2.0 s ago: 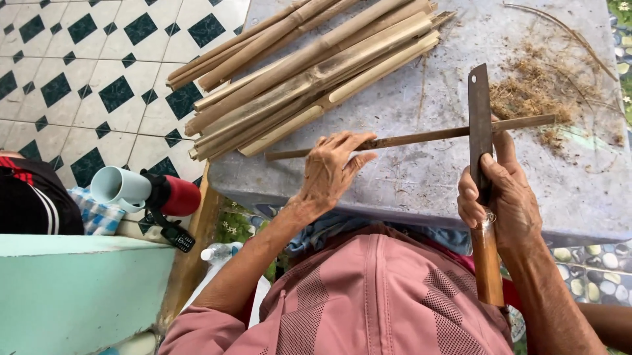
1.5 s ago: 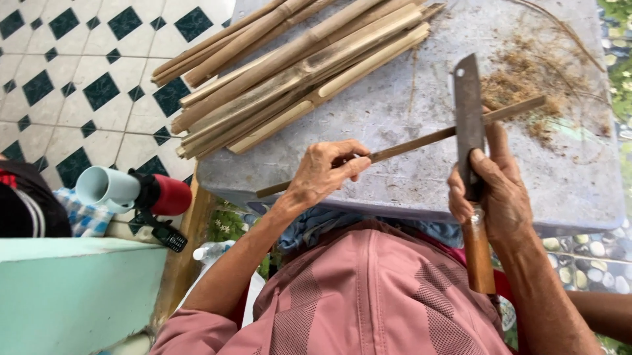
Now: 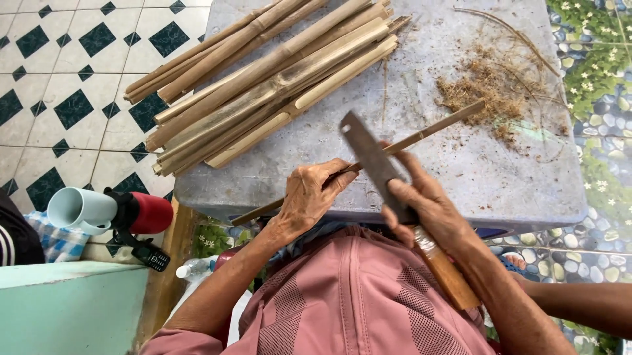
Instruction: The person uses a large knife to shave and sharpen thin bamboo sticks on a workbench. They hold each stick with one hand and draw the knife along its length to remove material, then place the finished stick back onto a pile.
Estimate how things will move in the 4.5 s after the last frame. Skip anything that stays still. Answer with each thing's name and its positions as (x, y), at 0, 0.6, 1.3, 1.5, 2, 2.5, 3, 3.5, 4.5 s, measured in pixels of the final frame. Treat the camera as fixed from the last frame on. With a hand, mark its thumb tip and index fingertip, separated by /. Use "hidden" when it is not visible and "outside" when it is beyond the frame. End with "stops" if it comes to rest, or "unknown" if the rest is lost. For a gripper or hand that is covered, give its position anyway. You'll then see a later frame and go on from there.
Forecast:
large knife with wooden handle: (405, 210) (440, 190) (504, 174) (403, 214) (400, 218) (423, 198) (390, 219) (446, 186) (407, 205)
thin bamboo stick: (360, 165) (358, 162) (312, 166) (332, 170) (336, 179) (326, 174) (335, 173) (333, 179) (332, 183)
left hand: (355, 169)/(357, 170) (344, 168)/(346, 167) (315, 179)/(315, 172) (328, 178)/(331, 179) (334, 183)/(334, 183) (323, 180)/(323, 179) (330, 182)/(333, 174) (324, 183)/(337, 178) (325, 185)/(343, 170)
right hand: (396, 185)/(387, 146) (431, 170)/(423, 132) (500, 139)/(496, 135) (384, 188)/(378, 169) (379, 193)/(374, 180) (407, 169)/(400, 176) (380, 187)/(375, 192) (438, 155)/(429, 162) (392, 183)/(382, 182)

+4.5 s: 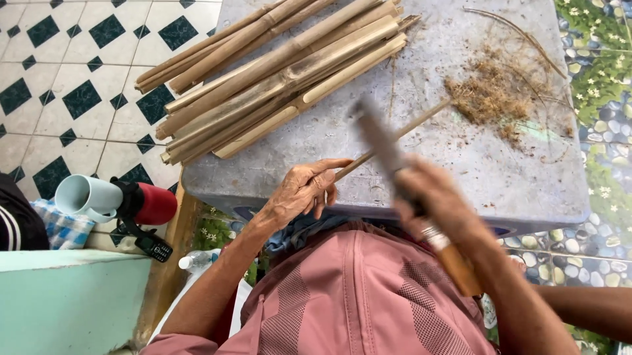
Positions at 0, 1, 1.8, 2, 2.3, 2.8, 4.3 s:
large knife with wooden handle: (415, 197) (450, 177) (449, 178) (451, 179) (449, 179) stops
thin bamboo stick: (341, 174) hidden (234, 25) (236, 21) (236, 28) (231, 30) hidden
left hand: (335, 174)/(353, 161) (265, 101)/(266, 87) (262, 13)/(251, 13) (255, 7)/(247, 3) (258, 18)/(250, 15) (251, 14)/(255, 16) (271, 73)/(259, 62)
right hand: (400, 174)/(390, 174) (446, 143)/(445, 151) (443, 145)/(441, 150) (446, 148)/(443, 150) (445, 148)/(442, 151) (443, 148)/(439, 146) (447, 149)/(438, 145)

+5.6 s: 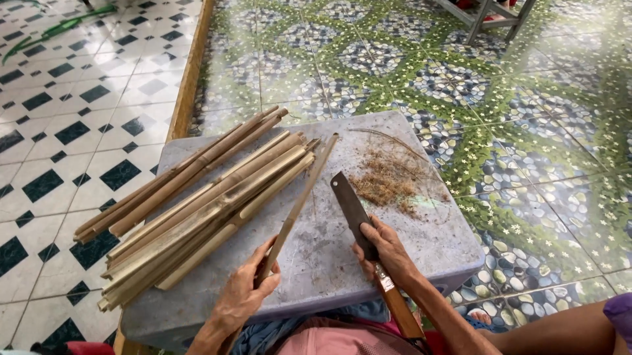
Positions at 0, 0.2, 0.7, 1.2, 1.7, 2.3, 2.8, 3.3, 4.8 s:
large knife with wooden handle: (375, 258) (373, 262) (352, 271) (335, 287) (356, 269) (396, 240) (344, 298) (390, 249) (332, 320)
wide bamboo slat: (288, 225) (291, 237) (302, 243) (305, 240) (308, 239) (296, 247) (301, 248) (291, 255) (305, 249)
left hand: (279, 275)/(275, 235) (279, 283)/(277, 235) (273, 276)/(276, 246) (275, 274)/(274, 245) (275, 278)/(276, 248) (266, 282)/(269, 250) (276, 284)/(266, 263) (275, 287)/(255, 271) (260, 312)/(277, 278)
right hand: (362, 226)/(353, 221) (358, 233)/(351, 229) (338, 249)/(328, 219) (318, 266)/(308, 234) (342, 249)/(332, 224) (384, 217)/(375, 199) (322, 271)/(313, 274) (376, 217)/(369, 222) (293, 301)/(289, 294)

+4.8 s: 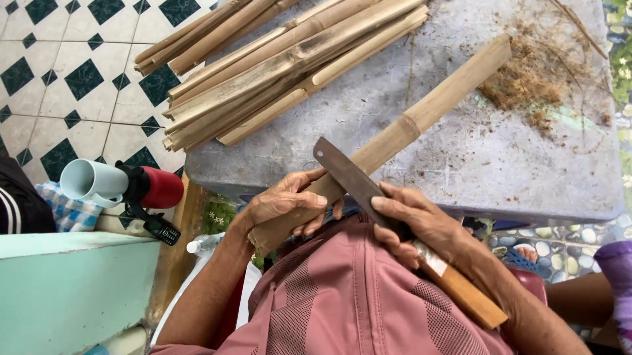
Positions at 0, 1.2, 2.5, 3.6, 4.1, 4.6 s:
large knife with wooden handle: (405, 234) (444, 197) (440, 203) (449, 187) (448, 185) (455, 191)
wide bamboo slat: (385, 144) (380, 149) (376, 155) (381, 155) (387, 155) (376, 127)
left hand: (327, 203)/(349, 170) (325, 203)/(347, 175) (329, 207)/(351, 179) (332, 207)/(355, 179) (339, 207)/(356, 183) (327, 192)/(343, 163)
right hand: (366, 202)/(357, 190) (423, 154)/(411, 155) (415, 164)/(396, 151) (439, 147)/(425, 142) (441, 146)/(433, 145) (463, 173)/(449, 165)

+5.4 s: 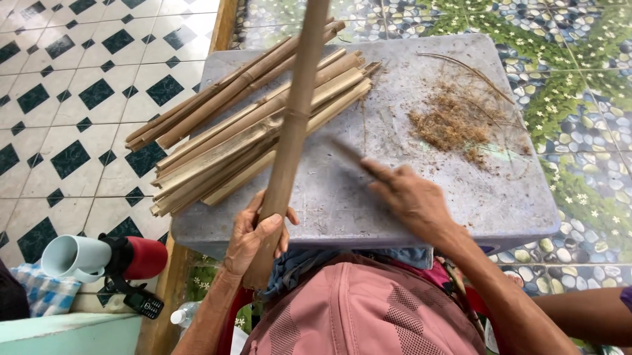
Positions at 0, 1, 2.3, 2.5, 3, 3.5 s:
large knife with wooden handle: (400, 187) (405, 214) (398, 241) (385, 238) (411, 207) (415, 196)
wide bamboo slat: (294, 128) (359, 165) (228, 98) (249, 132) (312, 194) (319, 191)
left hand: (278, 215)/(284, 185) (313, 233)/(317, 217) (303, 156)/(288, 130) (303, 160)/(296, 146) (342, 199)/(358, 206) (352, 205)/(365, 195)
right hand: (374, 188)/(366, 162) (389, 192)/(379, 197) (392, 232)/(359, 229) (377, 225)/(372, 235) (407, 191)/(417, 201) (414, 187)/(414, 184)

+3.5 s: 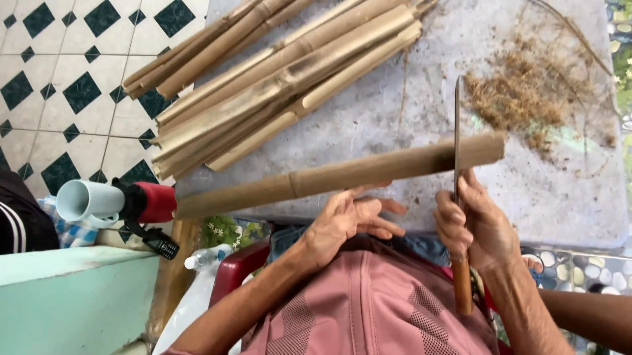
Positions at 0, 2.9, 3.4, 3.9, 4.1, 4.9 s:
large knife with wooden handle: (459, 197) (487, 177) (481, 179) (482, 174) (483, 183) (517, 180)
wide bamboo slat: (341, 176) (353, 178) (358, 172) (355, 174) (352, 176) (397, 174)
right hand: (460, 186)/(462, 183) (489, 176)/(478, 143) (480, 157)/(464, 130) (484, 161)/(472, 132) (485, 172)/(482, 163) (538, 160)/(534, 136)

